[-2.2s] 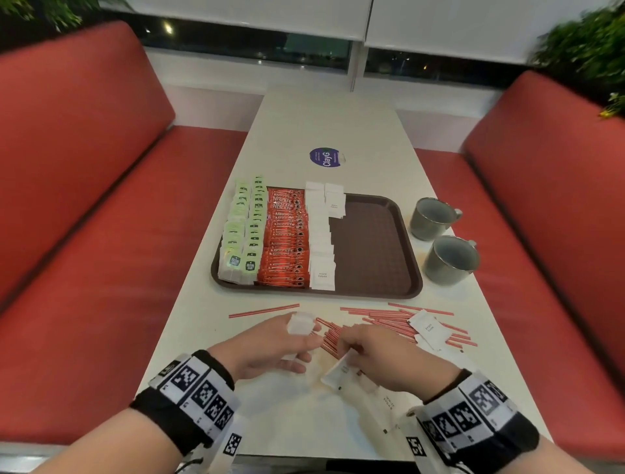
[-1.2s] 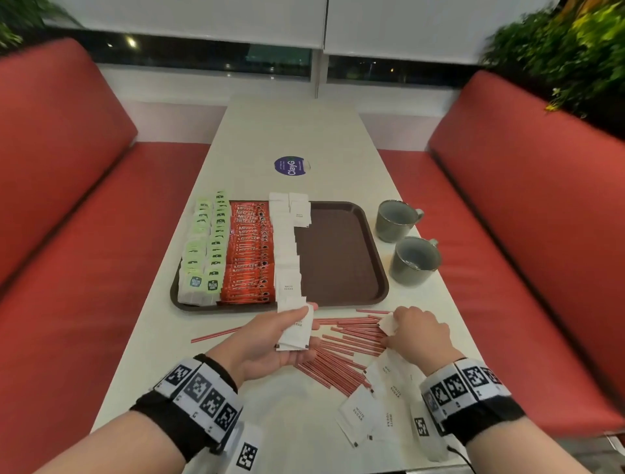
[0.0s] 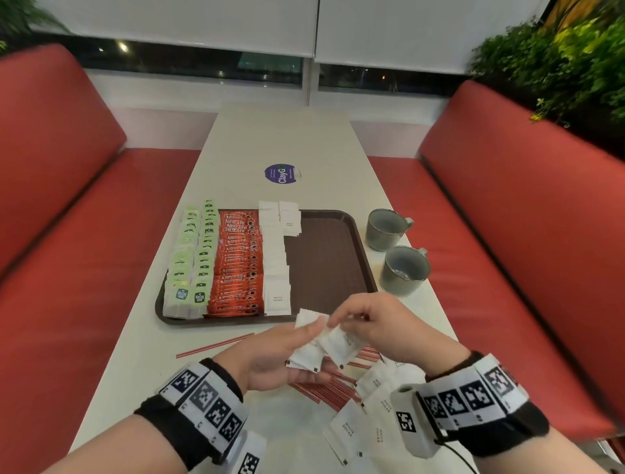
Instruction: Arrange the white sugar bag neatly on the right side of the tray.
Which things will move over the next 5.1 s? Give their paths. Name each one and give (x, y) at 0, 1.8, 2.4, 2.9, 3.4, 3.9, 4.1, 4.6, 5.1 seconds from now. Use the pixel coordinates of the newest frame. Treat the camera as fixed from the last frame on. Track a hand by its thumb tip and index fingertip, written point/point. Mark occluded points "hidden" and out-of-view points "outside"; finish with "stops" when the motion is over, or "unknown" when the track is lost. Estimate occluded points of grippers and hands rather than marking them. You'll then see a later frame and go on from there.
stack of white sugar packets: (308, 344) hidden (247, 288) (247, 295) (247, 291) (259, 279) (252, 283) (241, 288) (248, 282)
white sugar packet: hidden hidden (264, 259) (296, 231) (290, 230) (284, 220) (284, 220) hidden hidden
white sugar packet: hidden hidden hidden hidden hidden (270, 272) (285, 242) (294, 238) (284, 224)

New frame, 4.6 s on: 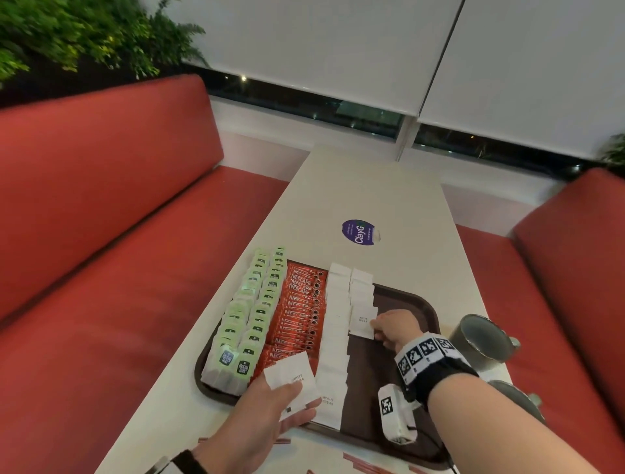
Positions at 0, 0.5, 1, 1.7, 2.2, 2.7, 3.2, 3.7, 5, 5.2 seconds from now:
stack of white sugar packets: (292, 382) (303, 380) (291, 380) (270, 386) (311, 383) hidden hidden hidden hidden hidden
white sugar packet: hidden hidden (352, 345) (359, 331) (358, 339) hidden hidden hidden hidden hidden
left hand: (302, 383)/(302, 364) (312, 381)/(313, 359) (290, 372)/(300, 358) (276, 380)/(277, 361) (324, 375)/(330, 359) (287, 395)/(291, 391) (243, 421)/(249, 421) outside outside outside/(353, 464)
right hand: (373, 325)/(373, 329) (342, 340)/(341, 348) (366, 349)/(366, 354) (377, 332)/(375, 340) (321, 376)/(325, 384) (383, 343)/(383, 348) (385, 336)/(383, 338) outside outside outside

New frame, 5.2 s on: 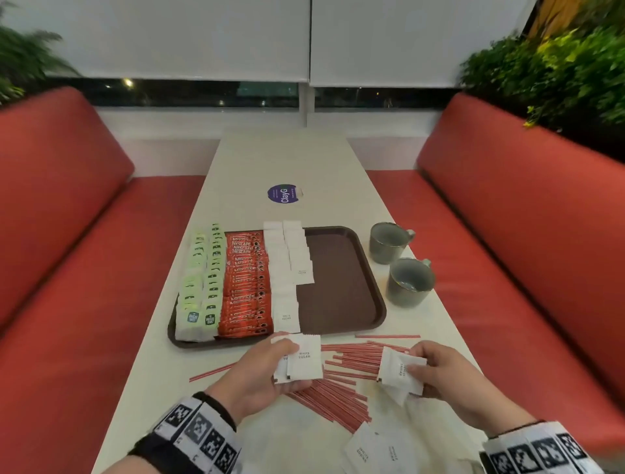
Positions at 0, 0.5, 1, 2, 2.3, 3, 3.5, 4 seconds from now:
stack of white sugar packets: (299, 358) (288, 349) (259, 332) (255, 338) (253, 341) (253, 328) (258, 329) (234, 335)
white sugar packet: (401, 371) (319, 330) (288, 318) (311, 277) (309, 283) hidden hidden hidden
left hand: (301, 348)/(307, 339) (292, 331)/(303, 325) (269, 326)/(270, 307) (263, 332)/(273, 328) (264, 335)/(270, 331) (266, 321)/(264, 310) (256, 315)/(273, 316) (238, 327)/(242, 320)
right hand: (409, 373)/(411, 371) (328, 331)/(316, 322) (289, 319)/(291, 315) (324, 265)/(317, 273) (318, 269)/(312, 275) (278, 282)/(281, 286) (306, 284)/(307, 287) (313, 285)/(313, 284)

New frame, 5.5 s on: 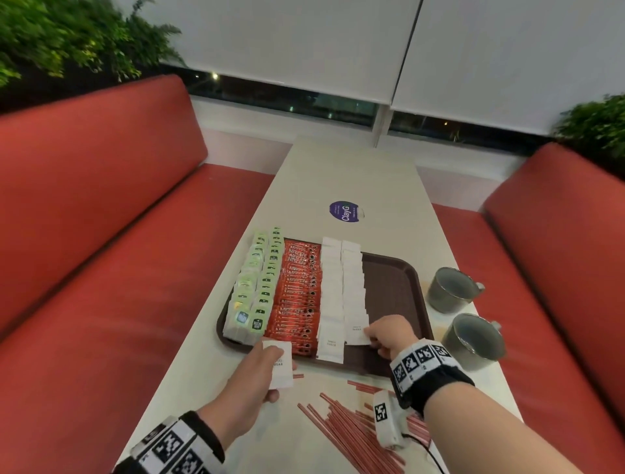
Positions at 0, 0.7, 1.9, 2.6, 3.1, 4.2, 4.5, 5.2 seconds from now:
stack of white sugar packets: (278, 364) (327, 353) hidden hidden hidden hidden hidden hidden
stack of white sugar packets: hidden hidden hidden (463, 462) (460, 461) (409, 383) (375, 419) (369, 418)
left hand: (277, 350)/(285, 345) (328, 346)/(337, 334) (292, 358)/(295, 354) (461, 452)/(451, 419) (446, 444)/(448, 422) (416, 401)/(411, 377) (394, 433)/(398, 437) (389, 435)/(386, 436)
right hand: (368, 334)/(370, 337) (338, 353)/(341, 354) (418, 331)/(417, 336) outside outside/(474, 455) (425, 377)/(423, 382) (385, 399)/(377, 379) outside

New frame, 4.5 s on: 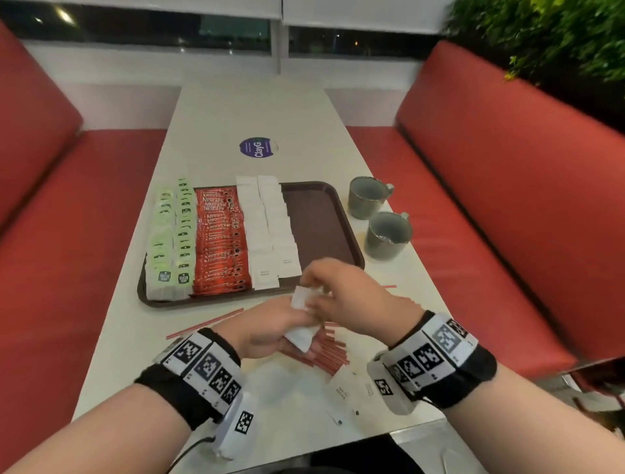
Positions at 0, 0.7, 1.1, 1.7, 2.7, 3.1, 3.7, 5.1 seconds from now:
stack of white sugar packets: (305, 318) (306, 322) (306, 318) (326, 328) (280, 323) (270, 272) (234, 266) (250, 263)
white sugar packet: (343, 394) (343, 394) (346, 390) (348, 346) hidden hidden hidden hidden
white sugar packet: (376, 387) (376, 387) (376, 387) (376, 387) (364, 361) (292, 271) (286, 262) (287, 265)
left hand: (324, 323)/(328, 325) (323, 328)/(324, 330) (323, 336)/(322, 328) (346, 343)/(352, 335) (306, 345)/(310, 332) (290, 277)/(295, 263) (240, 268)/(251, 269) (255, 271)/(252, 254)
right hand: (310, 299)/(301, 285) (348, 383)/(353, 367) (337, 379)/(355, 368) (351, 329)/(356, 330) (377, 358)/(374, 360) (296, 280)/(310, 283) (292, 266)/(298, 262) (295, 264)/(300, 258)

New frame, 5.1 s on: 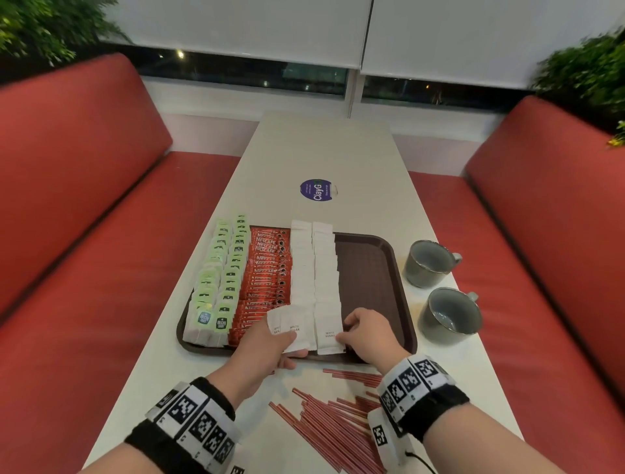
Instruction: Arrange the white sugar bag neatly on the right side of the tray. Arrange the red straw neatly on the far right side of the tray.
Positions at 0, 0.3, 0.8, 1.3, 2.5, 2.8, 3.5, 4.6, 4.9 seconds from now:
stack of white sugar packets: (290, 326) (299, 322) (301, 330) stops
white sugar packet: hidden (314, 329) (332, 331) (329, 334) (329, 335) (329, 335) (329, 335) (329, 335) hidden
bunch of red straws: (332, 425) (332, 425) (332, 425) (332, 425) (332, 425) (332, 425) (327, 439) (358, 418) (354, 363)
left hand: (294, 333)/(294, 312) (310, 322)/(315, 306) (300, 316)/(296, 302) (296, 330)/(300, 315) (293, 307)/(278, 278) (267, 380)/(268, 368) (304, 434)/(310, 427) (288, 364)/(288, 347) (298, 305)/(325, 302)
right hand: (338, 331)/(344, 324) (314, 326)/(318, 319) (342, 331)/(343, 327) (341, 332)/(342, 330) (373, 326)/(375, 310) (391, 417)/(407, 373) (342, 438)/(341, 414) (353, 409)/(339, 401) (356, 370)/(358, 382)

